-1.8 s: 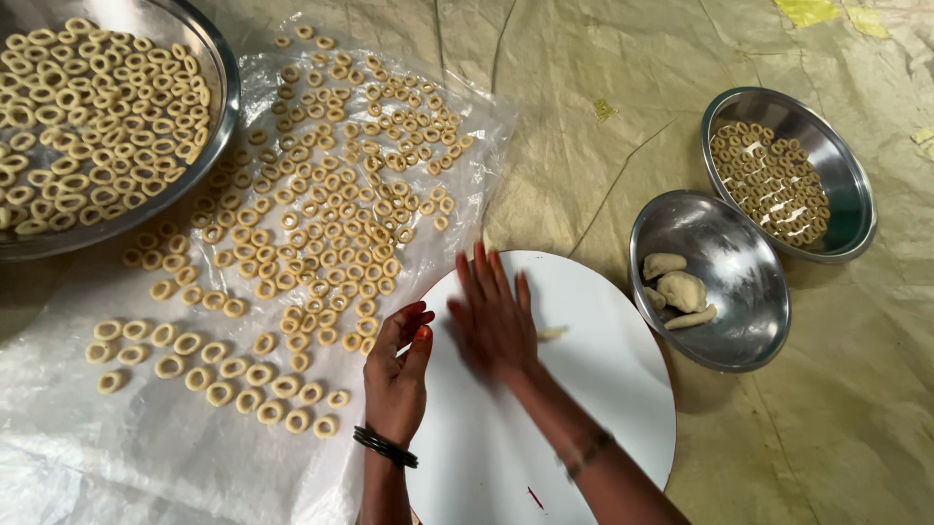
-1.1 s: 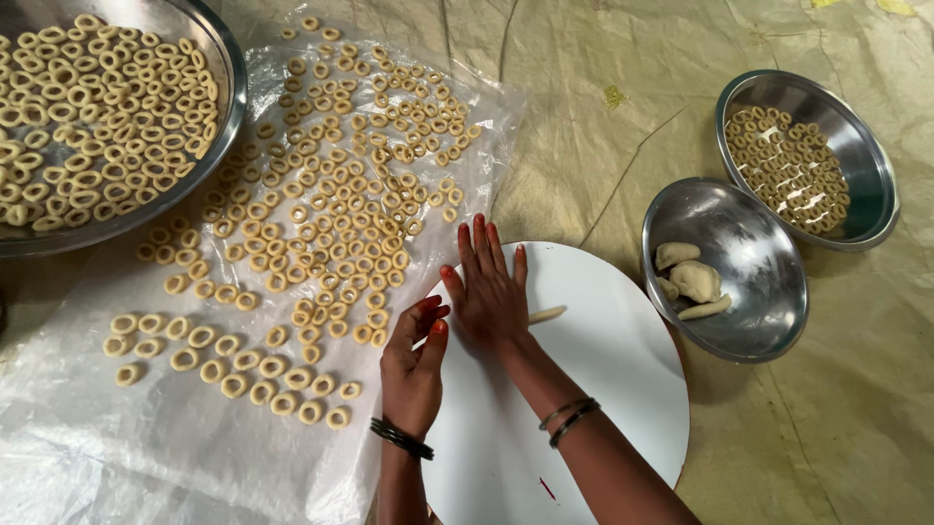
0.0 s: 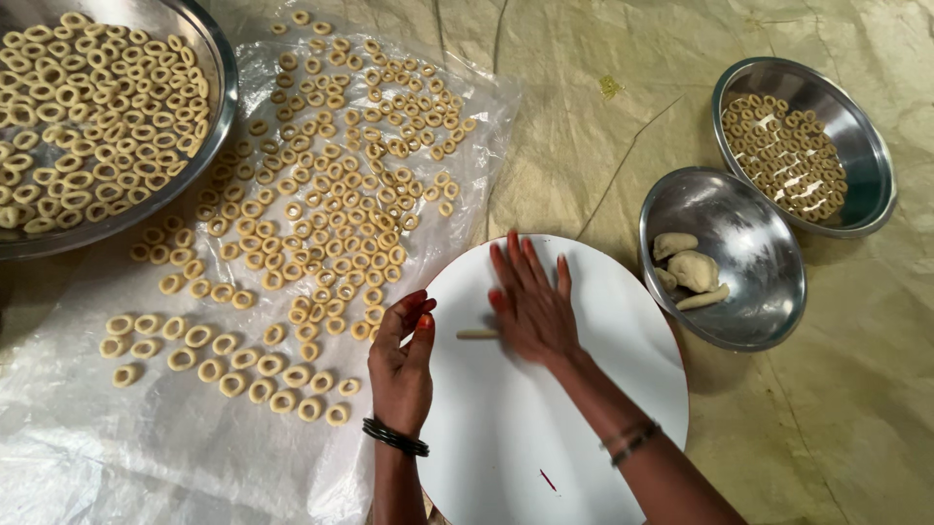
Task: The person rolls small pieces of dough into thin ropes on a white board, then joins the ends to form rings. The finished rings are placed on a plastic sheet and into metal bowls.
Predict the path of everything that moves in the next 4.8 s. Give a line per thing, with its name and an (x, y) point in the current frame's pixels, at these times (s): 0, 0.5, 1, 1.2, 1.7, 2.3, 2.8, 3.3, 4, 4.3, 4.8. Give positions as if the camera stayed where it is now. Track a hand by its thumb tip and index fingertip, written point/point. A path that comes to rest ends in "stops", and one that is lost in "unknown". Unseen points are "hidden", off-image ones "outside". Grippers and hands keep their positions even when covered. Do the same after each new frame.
thin dough rope: (511, 332) (513, 319) (535, 361) (531, 334) (541, 342) (538, 306) (560, 348) (552, 326) (537, 315) (542, 340) (528, 308)
right hand: (494, 288)/(499, 244) (499, 264)/(507, 219) (535, 354)/(536, 294) (530, 301)/(535, 251) (545, 317)/(544, 264) (536, 243)/(540, 201) (571, 331)/(566, 280) (503, 281)/(508, 236) (481, 249)/(484, 207) (473, 347)/(467, 291) (444, 262)/(447, 214)

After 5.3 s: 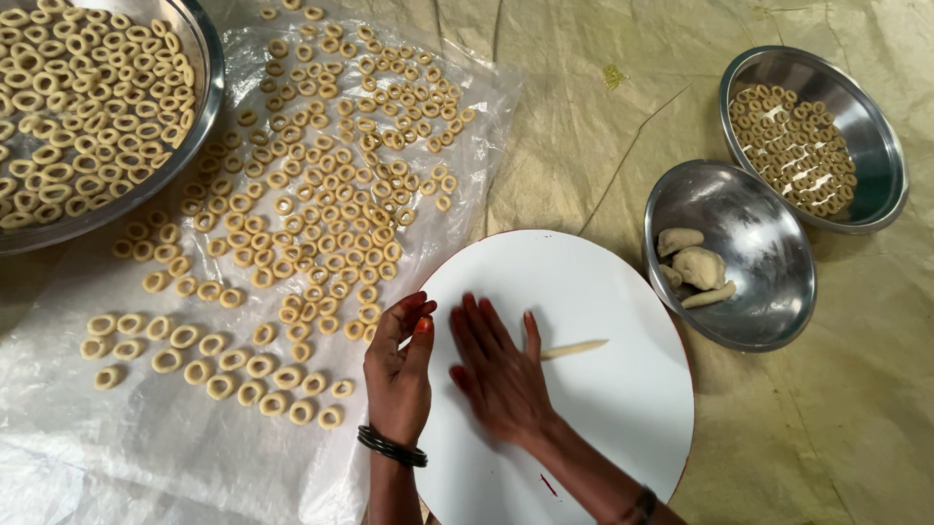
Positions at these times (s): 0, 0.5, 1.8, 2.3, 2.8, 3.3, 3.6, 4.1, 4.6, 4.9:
thin dough rope: (537, 356) (529, 342) (522, 328) (528, 361) (523, 317) (537, 343) (534, 316) (544, 334) (554, 344) (555, 325)
left hand: (425, 320)/(422, 297) (418, 322)/(418, 298) (407, 321)/(408, 299) (404, 321)/(404, 298) (407, 323)/(406, 298) stops
right hand: (453, 364)/(457, 309) (433, 332)/(439, 277) (426, 294)/(422, 249) (490, 356)/(486, 303) (486, 255)/(491, 211) (510, 306)/(509, 259) (512, 253)/(518, 212) (530, 289)/(530, 244) (550, 317)/(551, 267) (552, 280)/(549, 233)

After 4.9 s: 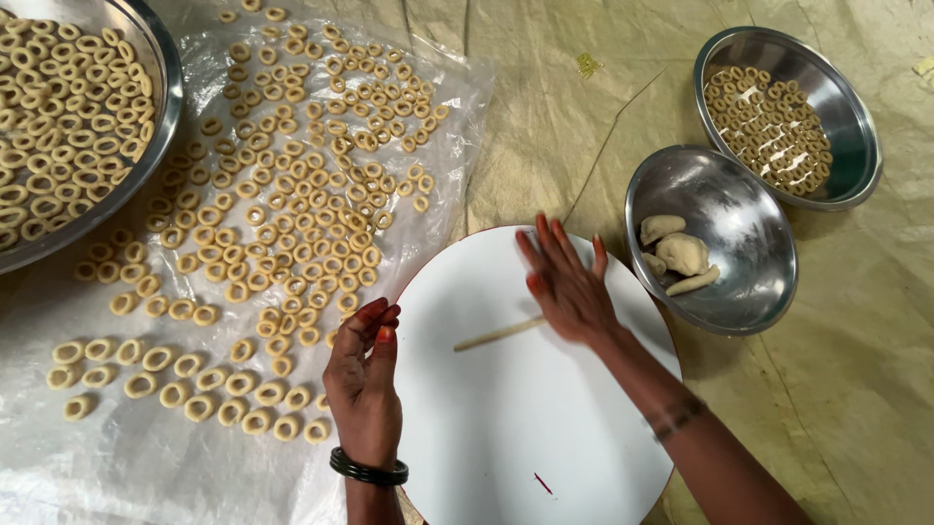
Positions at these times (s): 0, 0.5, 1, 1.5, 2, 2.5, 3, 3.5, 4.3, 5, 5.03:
thin dough rope: (533, 324) (548, 348) (541, 311) (538, 340) (526, 321) (518, 321) (519, 335) (515, 314) (507, 315) (519, 342) (519, 337)
right hand: (527, 279)/(522, 232) (560, 326)/(552, 276) (528, 240)/(526, 198) (445, 374)/(436, 313) (423, 310)/(419, 258) (410, 320)/(407, 268) (452, 333)/(446, 280) (429, 271)/(424, 225) (398, 289)/(391, 243) (492, 330)/(481, 280) (488, 315)/(478, 267)

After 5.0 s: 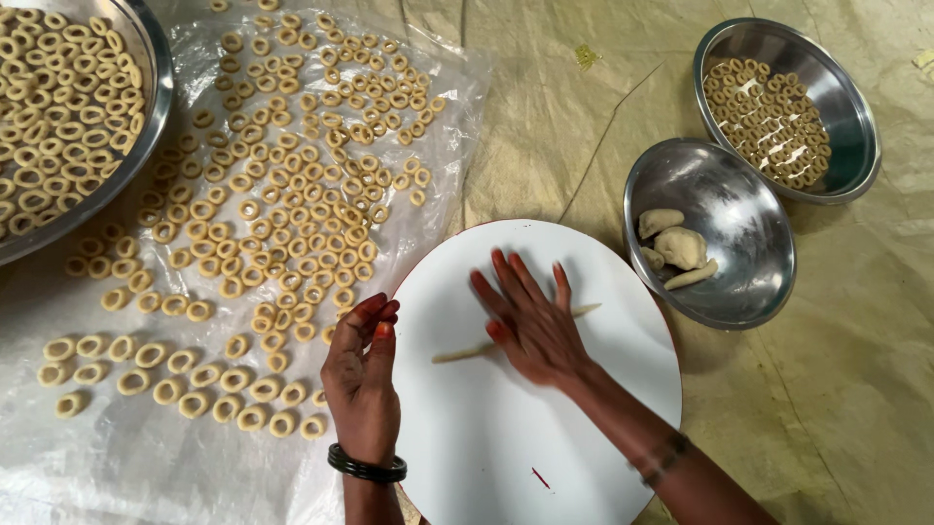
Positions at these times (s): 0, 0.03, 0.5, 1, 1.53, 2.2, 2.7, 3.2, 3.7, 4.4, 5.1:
thin dough rope: (517, 335) (517, 331) (520, 326) (520, 296) (536, 347) (526, 331) (512, 310) (524, 358) (501, 304) (508, 320) (552, 329)
left hand: (384, 327)/(381, 301) (384, 328)/(381, 301) (384, 328)/(381, 301) (383, 329)/(380, 302) (385, 329)/(381, 301) (380, 329)/(378, 303) (377, 329)/(375, 303) (378, 331)/(375, 302) (376, 330)/(374, 303) (380, 326)/(376, 301) (421, 334)/(399, 304)
right hand: (489, 323)/(477, 273) (485, 308)/(475, 260) (514, 293)/(509, 244) (514, 230)/(514, 187) (556, 322)/(549, 271) (453, 346)/(449, 281) (424, 284)/(423, 232) (417, 411)/(410, 347) (397, 254)/(394, 205) (448, 276)/(440, 231) (570, 386)/(582, 351)

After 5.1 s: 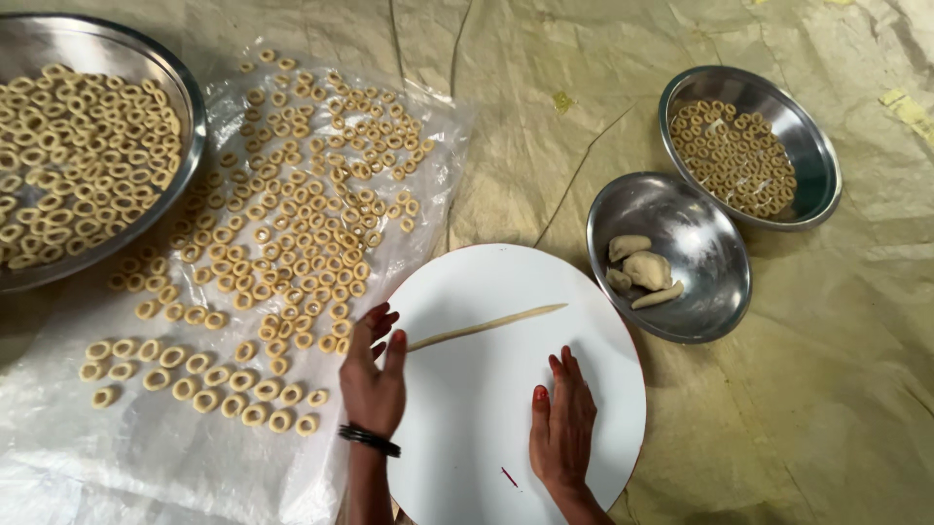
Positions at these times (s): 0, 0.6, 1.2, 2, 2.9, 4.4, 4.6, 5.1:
left hand: (399, 333)/(383, 308) (479, 443)/(404, 352) (504, 463)/(428, 389) (506, 442)/(443, 399) (533, 447)/(508, 408) (499, 465)/(465, 421) (521, 419)/(483, 377) (544, 303)/(504, 260)
right hand: (540, 388)/(555, 357) (542, 390)/(559, 362) (571, 457)/(581, 427) outside outside/(900, 520) (647, 319)/(644, 309) (619, 329)/(610, 329) (630, 306)/(627, 297)

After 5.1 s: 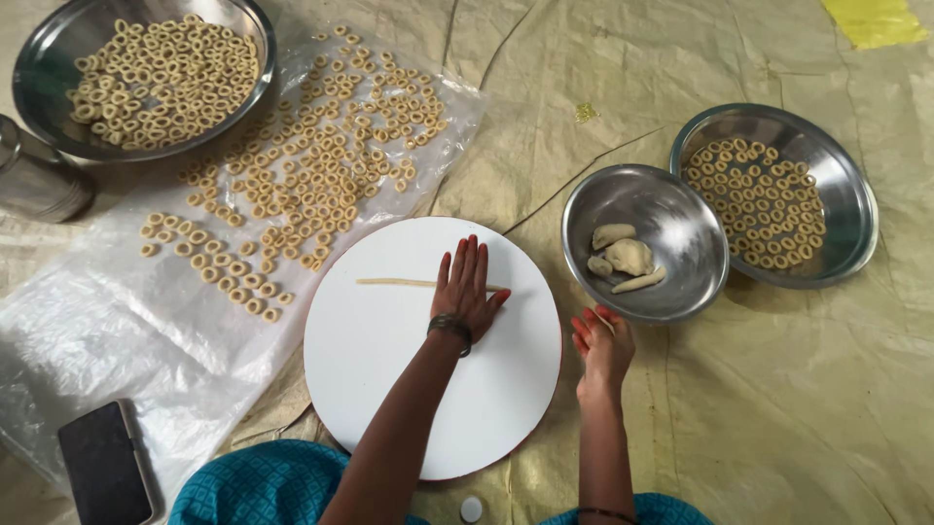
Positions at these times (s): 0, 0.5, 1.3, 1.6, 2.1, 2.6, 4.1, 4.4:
thin dough rope: (435, 284) (427, 311) (440, 314) (446, 283) (445, 320) (443, 294) (445, 311) (446, 305)
left hand: (506, 293)/(480, 246) (510, 361)/(479, 305) (523, 376)/(494, 317) (538, 301)/(504, 253) (529, 380)/(502, 321) (530, 270)/(499, 223) (543, 309)/(512, 260) (504, 278)/(477, 232)
right hand: (594, 319)/(596, 311) (581, 313)/(577, 309) (566, 320)/(559, 312) (562, 322)/(556, 310) (562, 321)/(556, 311) (562, 326)/(555, 314) (555, 329)/(550, 317) (556, 330)/(550, 318)

